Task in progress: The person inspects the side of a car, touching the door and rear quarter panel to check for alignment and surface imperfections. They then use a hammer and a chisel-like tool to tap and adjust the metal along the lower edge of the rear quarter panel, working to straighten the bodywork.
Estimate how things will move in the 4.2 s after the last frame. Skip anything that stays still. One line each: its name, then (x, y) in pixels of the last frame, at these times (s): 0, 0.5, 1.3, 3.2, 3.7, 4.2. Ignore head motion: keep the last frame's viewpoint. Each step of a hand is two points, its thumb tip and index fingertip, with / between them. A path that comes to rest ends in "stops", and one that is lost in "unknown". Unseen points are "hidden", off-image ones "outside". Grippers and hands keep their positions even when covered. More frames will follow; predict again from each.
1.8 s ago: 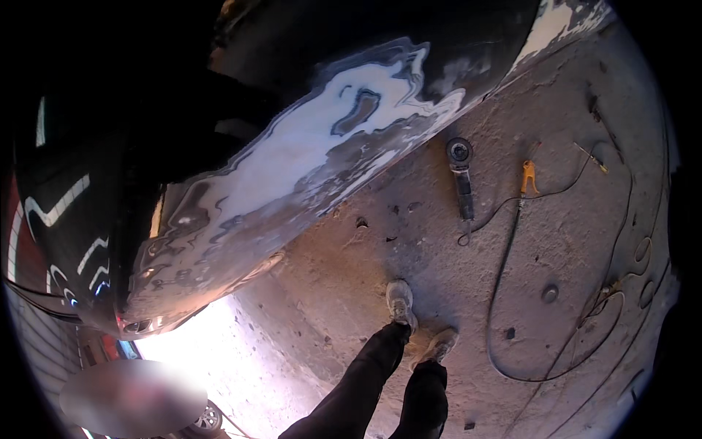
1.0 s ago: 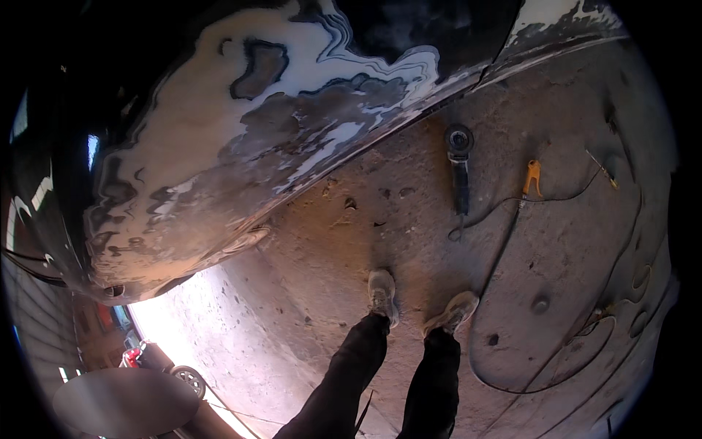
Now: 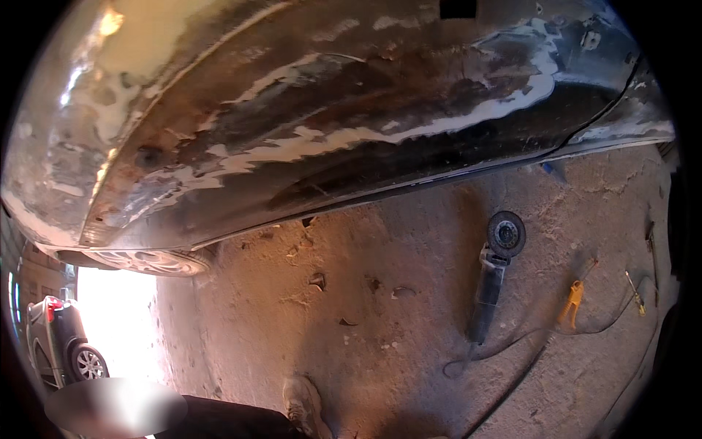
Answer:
left hand: (218, 410)/(217, 408) (309, 345)/(307, 336) (277, 203)/(290, 172) unknown
right hand: outside outside (455, 427)/(467, 412) (591, 337)/(618, 322) (582, 343)/(606, 330) (569, 367)/(592, 350)

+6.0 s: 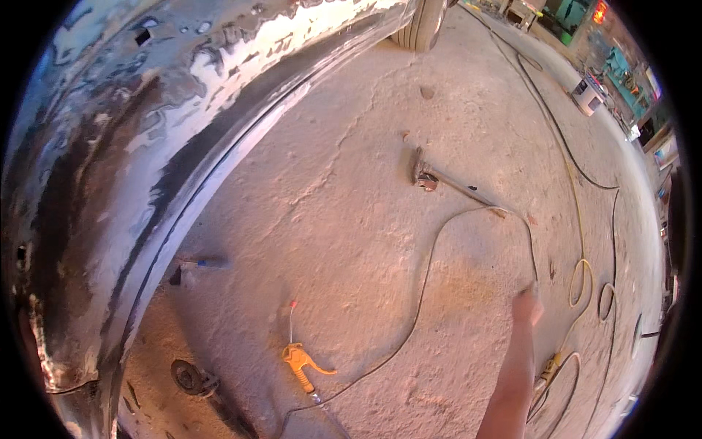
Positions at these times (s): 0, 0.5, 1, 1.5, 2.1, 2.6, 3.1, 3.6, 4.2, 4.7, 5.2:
yellow-handled screwdriver: hidden (452, 190) (437, 218) (416, 321) outside outside hidden outside outside stops
metal hammer with dark handle: (452, 184) (446, 182) (438, 217) (428, 311) outside outside outside outside stops
right hand: (522, 291)/(528, 287) (456, 210)/(467, 189) (439, 229)/(446, 227) (434, 250)/(433, 249) outside outside outside (428, 425)/(436, 422) (540, 375)/(553, 375) (531, 380)/(555, 351) (532, 379)/(554, 350)

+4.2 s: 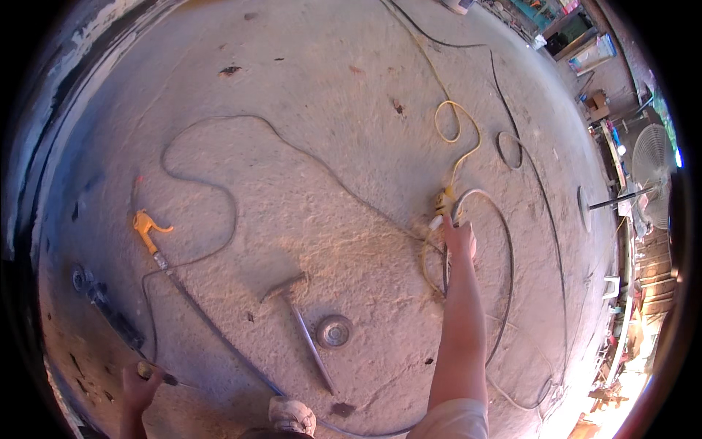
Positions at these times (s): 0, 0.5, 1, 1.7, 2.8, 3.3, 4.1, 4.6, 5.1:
yellow-handled screwdriver: (166, 378) (164, 379) (162, 378) (162, 379) (202, 334) (341, 317) (355, 312) (238, 318) (137, 386)
yellow extension cord socket: (444, 203) (445, 202) (444, 203) (443, 203) (427, 242) (386, 279) (380, 285) stops
left hand: (159, 371)/(155, 374) (157, 373)/(152, 374) (155, 372)/(150, 372) (157, 376)/(151, 375) (215, 342)/(209, 330) (353, 321)/(336, 307) (369, 321)/(355, 315) (246, 327)/(242, 312) (151, 392)/(141, 379)
right hand: (442, 220)/(466, 223) (434, 230)/(452, 193) (435, 228)/(449, 192) (430, 226)/(445, 194) (417, 244)/(440, 235) (373, 282)/(398, 269) (366, 295)/(391, 280) (420, 307)/(427, 302) (328, 346)/(332, 324)

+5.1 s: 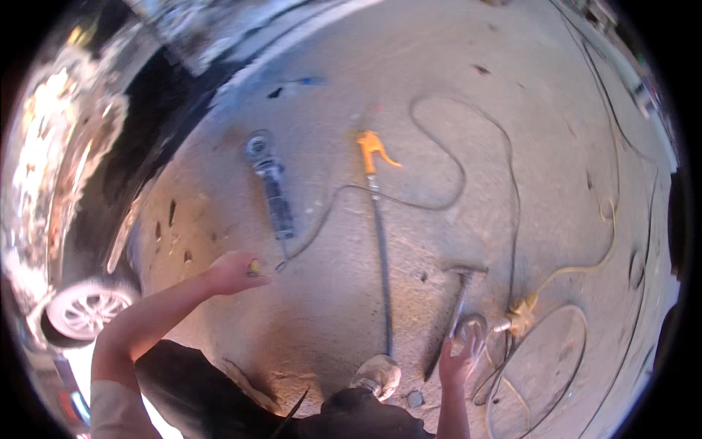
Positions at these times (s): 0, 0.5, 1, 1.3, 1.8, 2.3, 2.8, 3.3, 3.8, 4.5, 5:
yellow-handled screwdriver: (254, 268) (193, 247) (107, 216) (62, 215) (69, 206) (91, 182) (87, 172) (78, 182) (77, 180) (78, 188) (81, 191)
metal hammer with dark handle: (455, 314) (409, 304) (246, 253) (90, 304) (59, 277) (93, 208) (81, 225) (63, 276) (66, 278) (62, 268) (65, 263)
left hand: (269, 282)/(263, 265) (226, 241)/(217, 218) (95, 223)/(69, 196) (35, 241)/(34, 236) (52, 220)/(48, 220) (101, 178)/(86, 180) (83, 166)/(72, 161) (54, 199)/(55, 197) (54, 207)/(53, 202) (52, 203)/(54, 202) (63, 204)/(61, 202)
right hand: (455, 342)/(474, 326) (461, 274)/(470, 284) (269, 253)/(297, 240) (60, 241)/(92, 260) (37, 262)/(75, 247) (88, 153)/(123, 180) (49, 179)/(100, 175) unknown

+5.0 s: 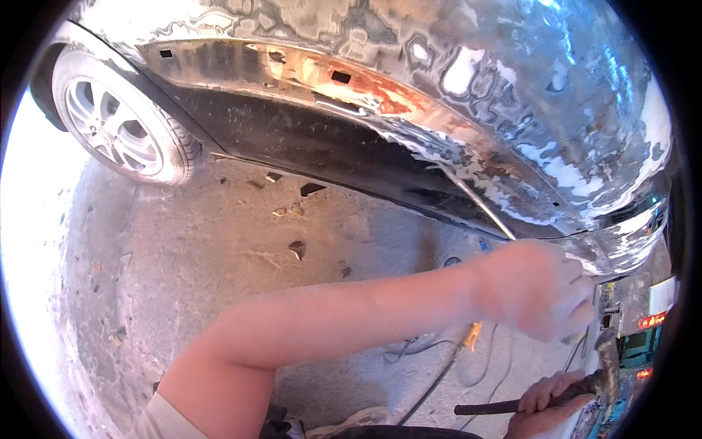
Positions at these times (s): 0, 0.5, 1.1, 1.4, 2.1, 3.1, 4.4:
yellow-handled screwdriver: (519, 246) (530, 246) (532, 252) (534, 251) (521, 242) (529, 241) (520, 249)
left hand: (561, 313)/(560, 299) (566, 322)/(564, 308) (569, 325)/(570, 309) (574, 326)/(577, 309) (566, 313)/(566, 297) (577, 306)/(576, 294) (561, 315)/(560, 305)
right hand: (590, 390)/(556, 393) (585, 415)/(555, 394) (598, 405)/(566, 389) (598, 411)/(565, 393) (582, 382)/(555, 379) (590, 388)/(557, 385) (595, 399)/(564, 390)

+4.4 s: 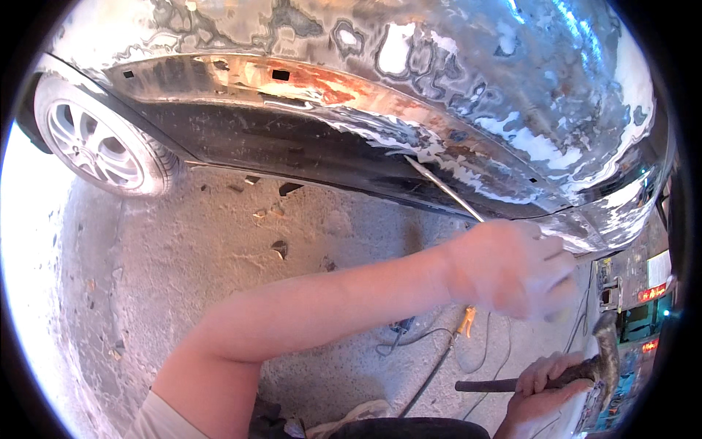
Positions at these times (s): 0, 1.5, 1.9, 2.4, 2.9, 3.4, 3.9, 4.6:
yellow-handled screwdriver: (490, 228) (509, 234) (487, 228) (476, 230) (452, 275) (443, 273) (464, 255) (507, 238)
left hand: (542, 294)/(539, 283) (559, 312)/(555, 298) (538, 298)/(532, 286) (528, 301)/(529, 289) (495, 312)/(514, 299) (478, 313)/(498, 297) (499, 309)/(524, 294) (533, 295)/(547, 282)
right hand: (592, 378)/(557, 370) (595, 384)/(560, 373) (578, 375)/(543, 368) (575, 374)/(542, 363) (578, 382)/(542, 367) (579, 377)/(543, 372) (579, 370)/(544, 373) (585, 376)/(550, 371)

